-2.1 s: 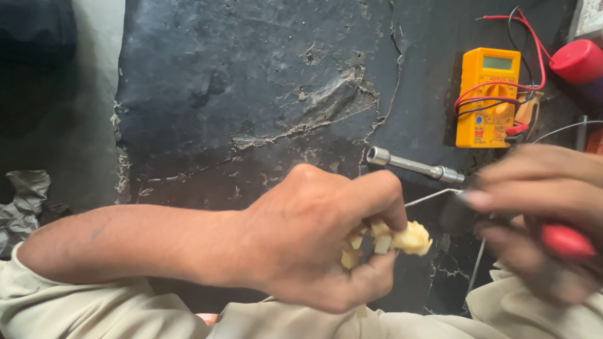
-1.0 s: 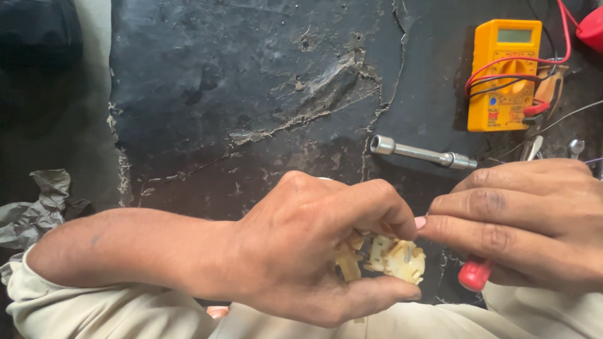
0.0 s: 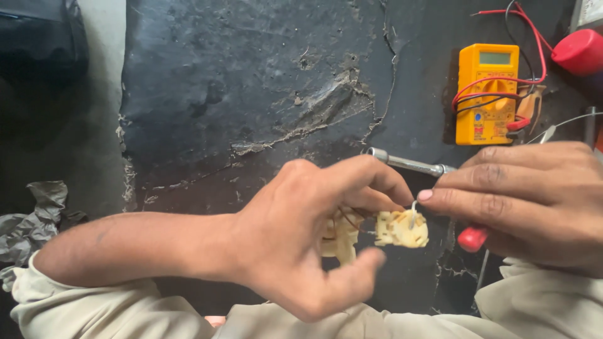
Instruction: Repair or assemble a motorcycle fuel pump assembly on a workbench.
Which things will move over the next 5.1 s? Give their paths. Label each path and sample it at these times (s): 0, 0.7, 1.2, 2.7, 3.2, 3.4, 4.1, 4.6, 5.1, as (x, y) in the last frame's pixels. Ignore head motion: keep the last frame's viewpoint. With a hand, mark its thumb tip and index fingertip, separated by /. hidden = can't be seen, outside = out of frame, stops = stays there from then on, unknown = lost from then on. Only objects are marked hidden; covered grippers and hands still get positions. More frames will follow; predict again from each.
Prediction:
cream plastic fuel pump body: (339, 235) (334, 239) (328, 226) (307, 223) (314, 189) (317, 190) (352, 196) (342, 182) (348, 189)
fuel level sensor with wire arm and black float: (402, 229) (406, 200) (404, 179) (441, 171) (452, 143) (452, 132) (416, 114) (417, 109) (427, 127)
small red-handled screwdriver: (473, 238) (472, 230) (488, 197) (541, 136) (560, 117) (559, 108) (492, 111) (465, 95) (480, 118)
left hand: (370, 258)/(397, 198) (375, 196)/(389, 176) (371, 162)/(371, 168) (349, 190)/(388, 147) (353, 72)/(383, 122) (315, 56)/(384, 108) (372, 226)/(361, 111) (372, 213)/(355, 122) (385, 251)/(333, 161)
right hand: (460, 236)/(428, 193) (411, 219)/(408, 173) (423, 191)/(415, 151) (471, 177)/(459, 149) (487, 148)/(475, 123) (489, 137)/(477, 116) (438, 121)/(426, 90) (436, 116)/(424, 90) (449, 143)/(434, 108)

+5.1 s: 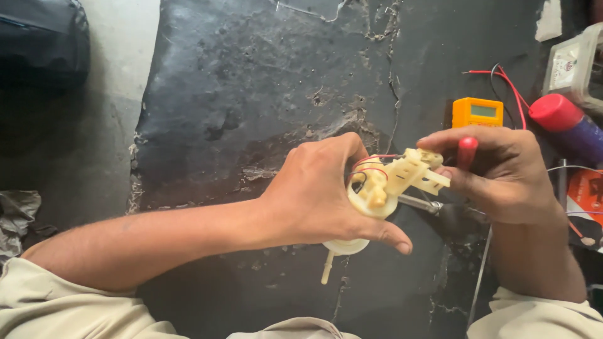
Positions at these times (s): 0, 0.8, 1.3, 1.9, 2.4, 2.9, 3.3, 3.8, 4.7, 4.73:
cream plastic fuel pump body: (367, 200) (367, 199) (365, 211) (366, 214) (365, 219) (366, 218) (366, 208) (369, 196) (367, 250) (363, 245)
fuel level sensor with wire arm and black float: (426, 158) (423, 156) (417, 152) (416, 149) (411, 141) (416, 150) (413, 141) (411, 144) (420, 181) (417, 176)
small red-handled screwdriver: (466, 153) (446, 153) (442, 152) (448, 148) (450, 142) (458, 153) (460, 146) (471, 140) (444, 178) (440, 173)
left hand: (400, 249)/(354, 178) (406, 245)/(353, 168) (393, 217)/(390, 157) (395, 214)/(393, 151) (396, 220)/(391, 146) (394, 227)/(392, 153) (393, 209)/(392, 147) (392, 212)/(391, 146) (399, 242)/(401, 174) (397, 234)/(398, 169)
right hand: (444, 171)/(431, 144) (426, 185)/(413, 149) (432, 171)/(406, 147) (433, 160)/(409, 141) (430, 161)/(415, 133) (434, 169)/(421, 140) (415, 176)/(414, 140) (417, 175)/(415, 142) (411, 200)/(404, 175) (409, 195)/(402, 170)

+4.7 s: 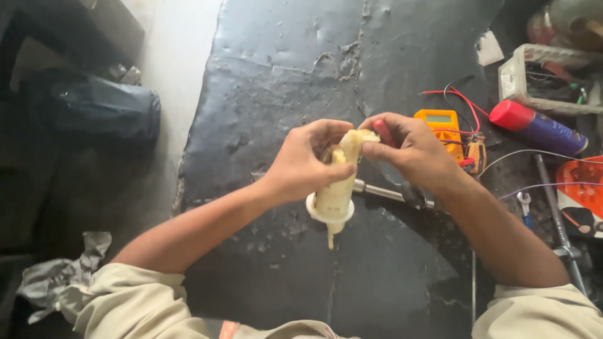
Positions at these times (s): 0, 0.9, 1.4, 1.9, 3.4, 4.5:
cream plastic fuel pump body: (335, 186) (324, 170) (319, 169) (324, 184) (311, 163) (323, 180)
fuel level sensor with wire arm and black float: (367, 136) (359, 147) (355, 146) (349, 151) (340, 143) (347, 150)
small red-handled screwdriver: (382, 131) (374, 140) (374, 146) (366, 152) (372, 143) (374, 142)
left hand: (354, 169)/(353, 132) (339, 164)/(339, 139) (341, 166)/(340, 139) (333, 144)/(339, 141) (327, 143)/(331, 136) (329, 144)/(336, 146)
right hand: (364, 148)/(358, 135) (356, 164)/(351, 147) (351, 162)/(352, 147) (342, 163)/(346, 144) (354, 154)/(353, 142) (352, 155)/(352, 147)

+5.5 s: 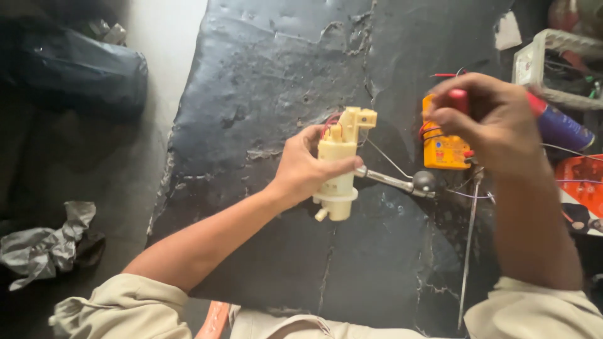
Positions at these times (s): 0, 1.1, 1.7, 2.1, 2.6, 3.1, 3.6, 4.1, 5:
cream plastic fuel pump body: (337, 169) (358, 160) (354, 158) (356, 156) (354, 152) (352, 151) (354, 141) (354, 145) (352, 146)
fuel level sensor with wire arm and black float: (364, 118) (402, 123) (397, 122) (399, 125) (396, 119) (394, 127) (398, 118) (396, 123) (394, 127)
small red-handled screwdriver: (458, 100) (483, 209) (486, 219) (550, 231) (522, 215) (492, 210) (459, 166) (453, 169) (511, 175)
left hand: (359, 164)/(345, 123) (378, 191)/(351, 118) (374, 187)/(348, 118) (375, 190)/(349, 120) (375, 185)/(349, 116) (373, 182)/(346, 110) (376, 173)/(352, 105) (376, 177)/(353, 105) (372, 178)/(349, 106)
right hand: (432, 118)/(431, 99) (448, 219)/(506, 179) (428, 221)/(511, 198) (535, 222)/(600, 227) (456, 204)/(506, 195) (516, 206)/(496, 188) (483, 158)/(473, 160) (473, 158)/(465, 159) (542, 168)/(533, 177)

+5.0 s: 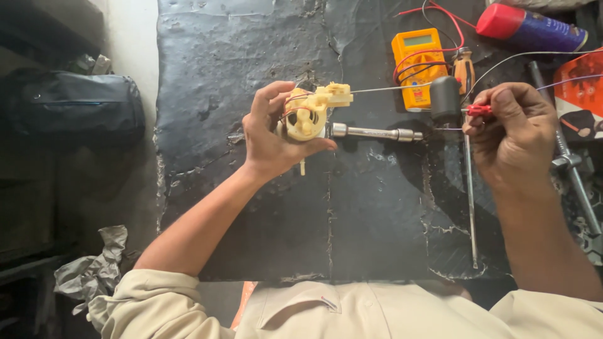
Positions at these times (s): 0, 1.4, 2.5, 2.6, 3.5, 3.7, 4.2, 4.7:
cream plastic fuel pump body: (305, 121) (304, 127) (301, 121) (302, 125) (307, 103) (309, 101) (342, 120) (345, 142)
fuel level sensor with wire arm and black float: (338, 92) (337, 94) (331, 94) (332, 98) (280, 52) (282, 52) (301, 56) (286, 105)
small red-handled screwdriver: (477, 110) (418, 150) (382, 123) stops
left hand: (333, 146)/(291, 84) (327, 156)/(297, 76) (327, 152)/(285, 85) (327, 155)/(286, 88) (273, 100)/(296, 94) (280, 102)/(297, 92) (318, 145)/(319, 101) (338, 169)/(339, 123)
right hand: (503, 94)/(497, 106) (413, 132)/(419, 122) (434, 183)/(463, 150) (429, 181)/(456, 148) (328, 152)/(326, 107) (330, 148)/(323, 110) (349, 166)/(327, 139) (379, 194)/(343, 187)

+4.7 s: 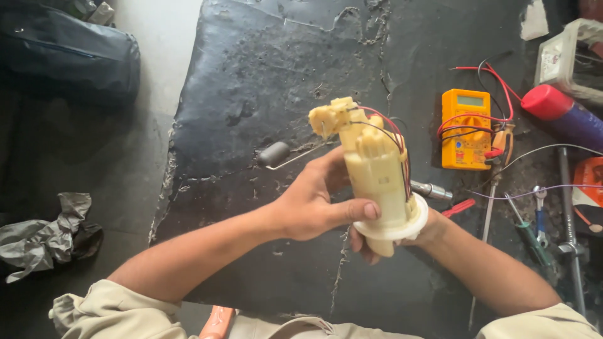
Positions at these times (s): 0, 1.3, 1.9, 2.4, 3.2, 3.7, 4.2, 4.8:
cream plastic fuel pump body: (379, 179) (367, 184) (365, 183) (362, 179) (373, 179) (388, 187) (385, 187) (371, 187)
fuel level sensor with wire arm and black float: (326, 120) (365, 118) (362, 117) (360, 106) (367, 105) (389, 127) (383, 118) (361, 121)
small red-handled screwdriver: (456, 209) (399, 193) (401, 185) (400, 186) (398, 188) (401, 191) (420, 186) (396, 179)
left hand: (375, 215)/(382, 160) (376, 203)/(378, 154) (370, 198)/(369, 150) (354, 190)/(370, 159) (358, 189)/(387, 164) (390, 221)/(382, 149) (389, 215)/(383, 154) (386, 207)/(360, 149)
right hand: (398, 240)/(357, 219) (432, 219)/(415, 193) (433, 213)/(417, 188) (439, 192)/(431, 177) (437, 219)/(416, 197) (440, 222)/(424, 198) (450, 205)/(444, 185) (437, 191)/(429, 176)

